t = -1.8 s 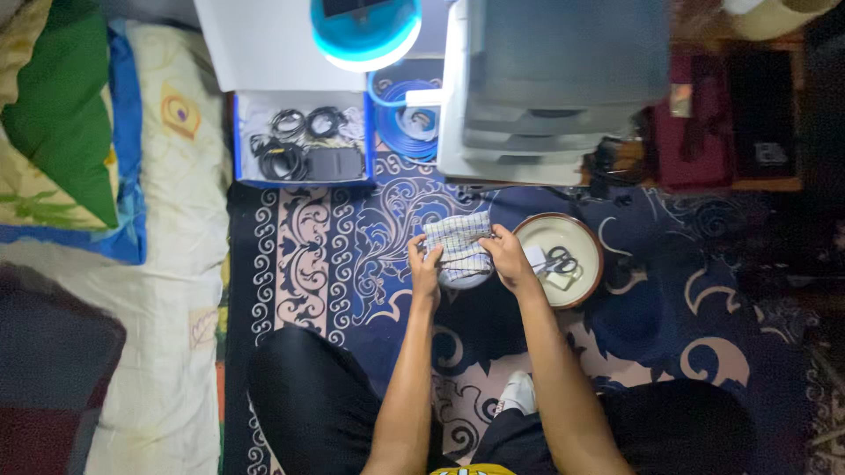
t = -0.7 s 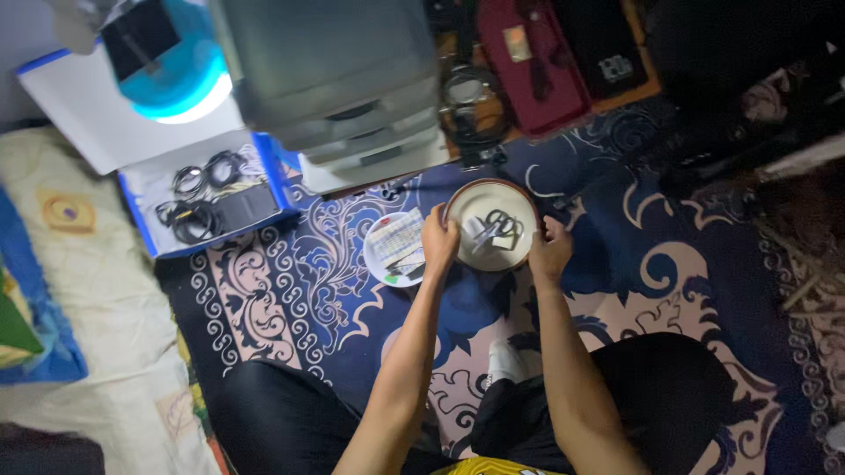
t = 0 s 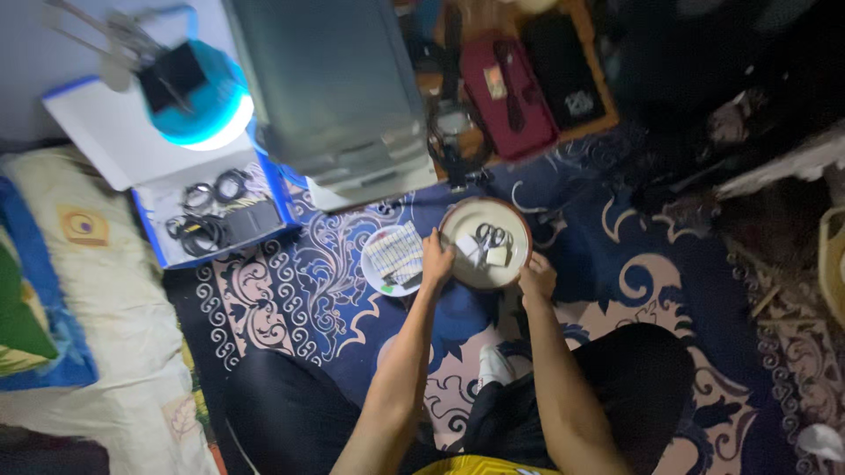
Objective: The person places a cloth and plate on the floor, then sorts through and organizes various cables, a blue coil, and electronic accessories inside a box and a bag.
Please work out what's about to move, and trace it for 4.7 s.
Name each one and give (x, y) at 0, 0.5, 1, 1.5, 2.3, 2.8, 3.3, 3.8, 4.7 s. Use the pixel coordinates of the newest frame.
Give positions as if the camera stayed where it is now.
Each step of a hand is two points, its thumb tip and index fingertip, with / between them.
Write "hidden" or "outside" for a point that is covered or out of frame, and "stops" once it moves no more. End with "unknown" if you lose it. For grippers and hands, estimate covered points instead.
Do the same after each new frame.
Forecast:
cream plate with brown rim: (485, 243) (472, 261) (367, 234) (283, 94) (284, 46) (249, 21) outside stops
white charger block: (466, 245) (466, 245) (466, 245) (466, 245) (466, 245) (466, 245) (300, 108) (247, 94) (227, 133)
off-white charger block: (498, 256) (498, 256) (498, 256) (498, 256) (498, 256) (498, 256) (354, 84) (403, 45) (435, 54)
left hand: (452, 244)/(433, 225) (414, 273)/(410, 250) (267, 256)/(266, 245) (188, 144)/(170, 127) (208, 85)/(196, 71) (221, 60)/(181, 14) (259, 53)/(202, 2) (176, 3)/outside (130, 73)/(115, 63)
right hand: (520, 263)/(526, 251) (526, 273)/(537, 262) (469, 227)/(454, 178) (383, 76)/(385, 33) (361, 28)/outside (318, 28)/outside (248, 9)/outside outside outside

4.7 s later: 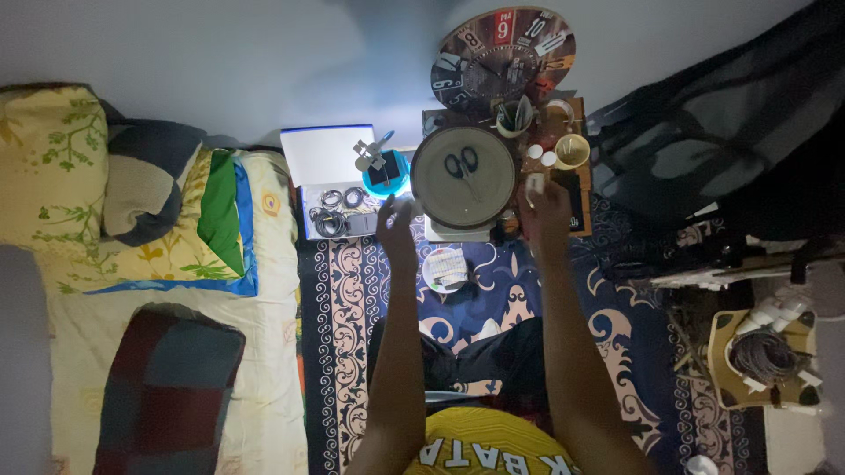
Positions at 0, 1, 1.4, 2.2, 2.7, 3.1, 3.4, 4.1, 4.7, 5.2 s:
white charger block: (407, 210) (435, 255) (439, 259) (441, 285) (420, 273) (457, 250) (454, 250) stops
off-white charger block: (535, 186) (503, 247) (497, 254) (501, 285) (518, 265) (478, 244) (476, 247) (480, 256) stops
translucent plastic drawer: hidden (464, 239) (463, 243) (460, 263) stops
left hand: (407, 206)/(395, 194) (447, 254)/(433, 231) (452, 258)/(441, 241) (448, 291)/(438, 273) (425, 285)/(425, 279) (459, 266)/(448, 230) (465, 262)/(453, 249) (455, 270)/(451, 247) (455, 275)/(452, 255) (460, 276)/(454, 254)
right hand: (523, 192)/(536, 183) (487, 245)/(491, 228) (484, 251)/(492, 233) (490, 287)/(492, 269) (510, 272)/(510, 268) (469, 261)/(483, 255) (467, 262)/(482, 260) (472, 269)/(483, 252) (469, 265)/(483, 252) (469, 257)/(482, 253)

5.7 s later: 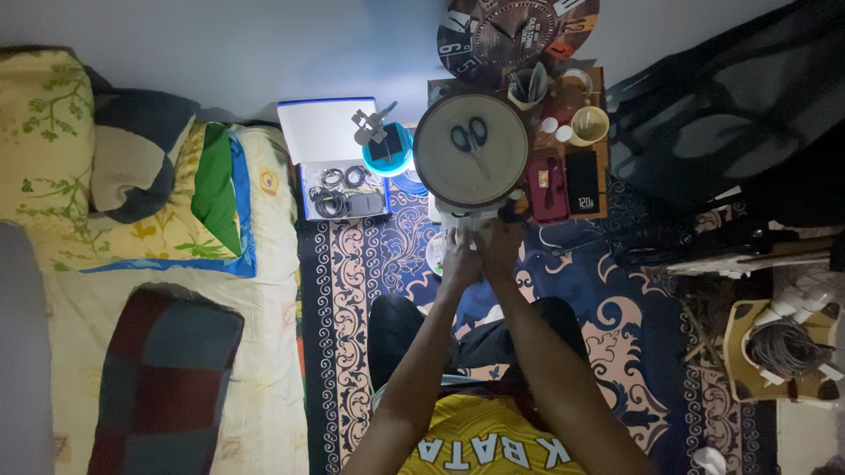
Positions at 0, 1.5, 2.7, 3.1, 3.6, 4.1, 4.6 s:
black-handled scissors: (471, 142) (471, 142) (482, 193) (465, 240) (463, 242) (461, 243) (462, 232)
left hand: (472, 252)/(467, 228) (444, 180)/(446, 174) (463, 188)/(465, 178) (449, 240)/(450, 223) (441, 243)/(446, 226) (450, 245)/(450, 230) (446, 241)/(445, 225)
right hand: (473, 235)/(489, 225) (521, 164)/(529, 159) (495, 215)/(495, 208) (485, 254)/(486, 248) (484, 250)/(481, 248) (476, 253)/(478, 249) (475, 249)/(478, 246)

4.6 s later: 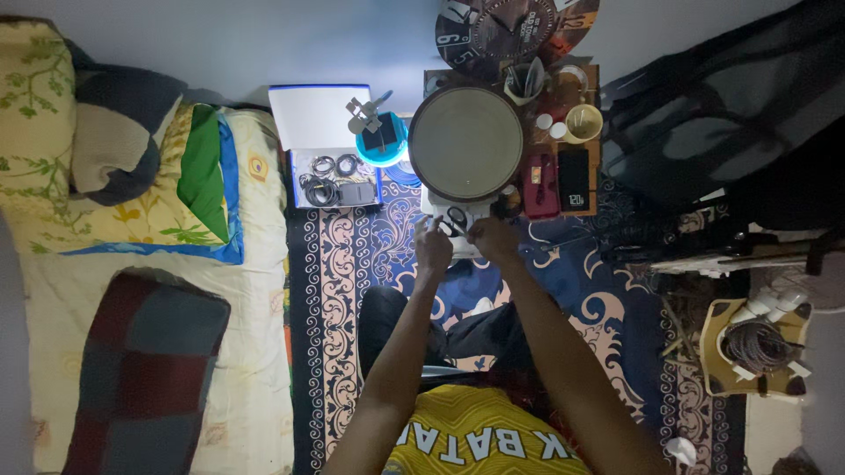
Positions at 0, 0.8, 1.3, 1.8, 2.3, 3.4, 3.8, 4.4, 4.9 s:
cream plate with brown rim: (466, 142) (466, 142) (466, 142) (466, 142) (462, 147) (509, 186) (573, 266) (531, 318) (518, 288)
left hand: (440, 231)/(439, 215) (439, 233)/(439, 209) (430, 234)/(429, 228) (422, 225)/(416, 205) (416, 201)/(413, 188) (452, 219)/(442, 202) (504, 296)/(496, 285) (496, 341)/(487, 332) (487, 302)/(481, 293)
right hand: (469, 240)/(471, 237) (473, 231)/(473, 228) (488, 235)/(490, 232) (496, 210)/(501, 208) (518, 194)/(504, 191) (542, 222)/(546, 211) (598, 301)/(599, 304) (555, 340)/(558, 333) (535, 306)/(538, 303)

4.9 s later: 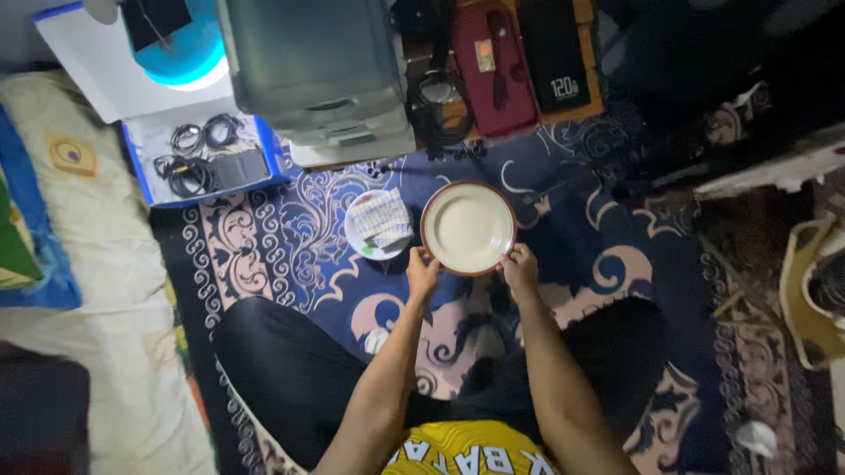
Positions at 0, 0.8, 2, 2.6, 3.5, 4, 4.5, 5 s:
checkered cloth: (382, 219) (382, 219) (395, 216) (468, 224) (471, 220) (476, 217) (503, 224) (630, 294)
small white plate: (378, 226) (378, 226) (389, 222) (464, 228) (467, 223) (472, 220) (499, 228) (627, 301)
cream plate with brown rim: (469, 228) (459, 226) (462, 227) (462, 227) (466, 220) (473, 216) (505, 224) (663, 308)
left hand: (436, 260)/(426, 250) (422, 256)/(420, 259) (349, 227)/(349, 222) (425, 229)/(423, 219) (426, 216)/(419, 206) (432, 205)/(431, 197) (453, 205)/(452, 200) (600, 226)/(586, 204)
right hand: (500, 251)/(503, 245) (494, 243)/(502, 236) (413, 227)/(423, 214) (486, 234)/(497, 227) (508, 224)/(520, 220) (515, 233)/(517, 219) (565, 231)/(558, 231) (747, 370)/(736, 345)

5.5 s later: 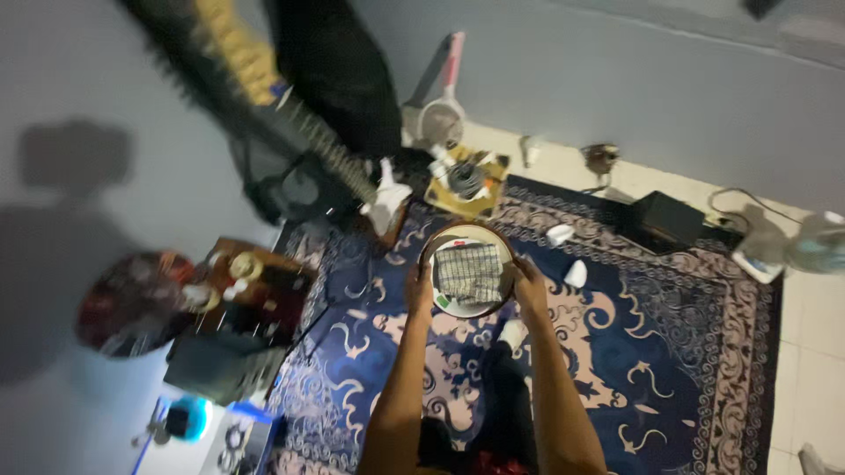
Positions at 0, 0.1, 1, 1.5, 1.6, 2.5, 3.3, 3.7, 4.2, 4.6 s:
checkered cloth: (469, 273) (488, 258) (609, 128) (626, 133) (626, 132) (621, 141) (588, 134) (588, 134) (588, 134) hidden
small white plate: (467, 277) (487, 263) (606, 132) (624, 135) (625, 135) (619, 143) (586, 136) stops
cream plate with brown rim: (467, 269) (487, 258) (604, 134) (623, 137) (624, 137) (621, 141) (588, 130) stops
left hand: (428, 260)/(428, 263) (446, 245)/(444, 248) (560, 145)/(547, 152) (588, 152)/(582, 159) (590, 151)/(585, 154) (586, 164)/(584, 160) (567, 171)/(565, 170) (560, 116)/(558, 117) (541, 84)/(539, 79) (476, 165)/(468, 155)
right hand: (513, 263)/(509, 256) (530, 253)/(528, 247) (632, 148)/(634, 147) (646, 155)/(652, 156) (644, 160)/(648, 161) (631, 171)/(641, 169) (614, 161)/(622, 157) (609, 133)/(623, 123) (613, 104)/(627, 82) (552, 148)/(553, 121)

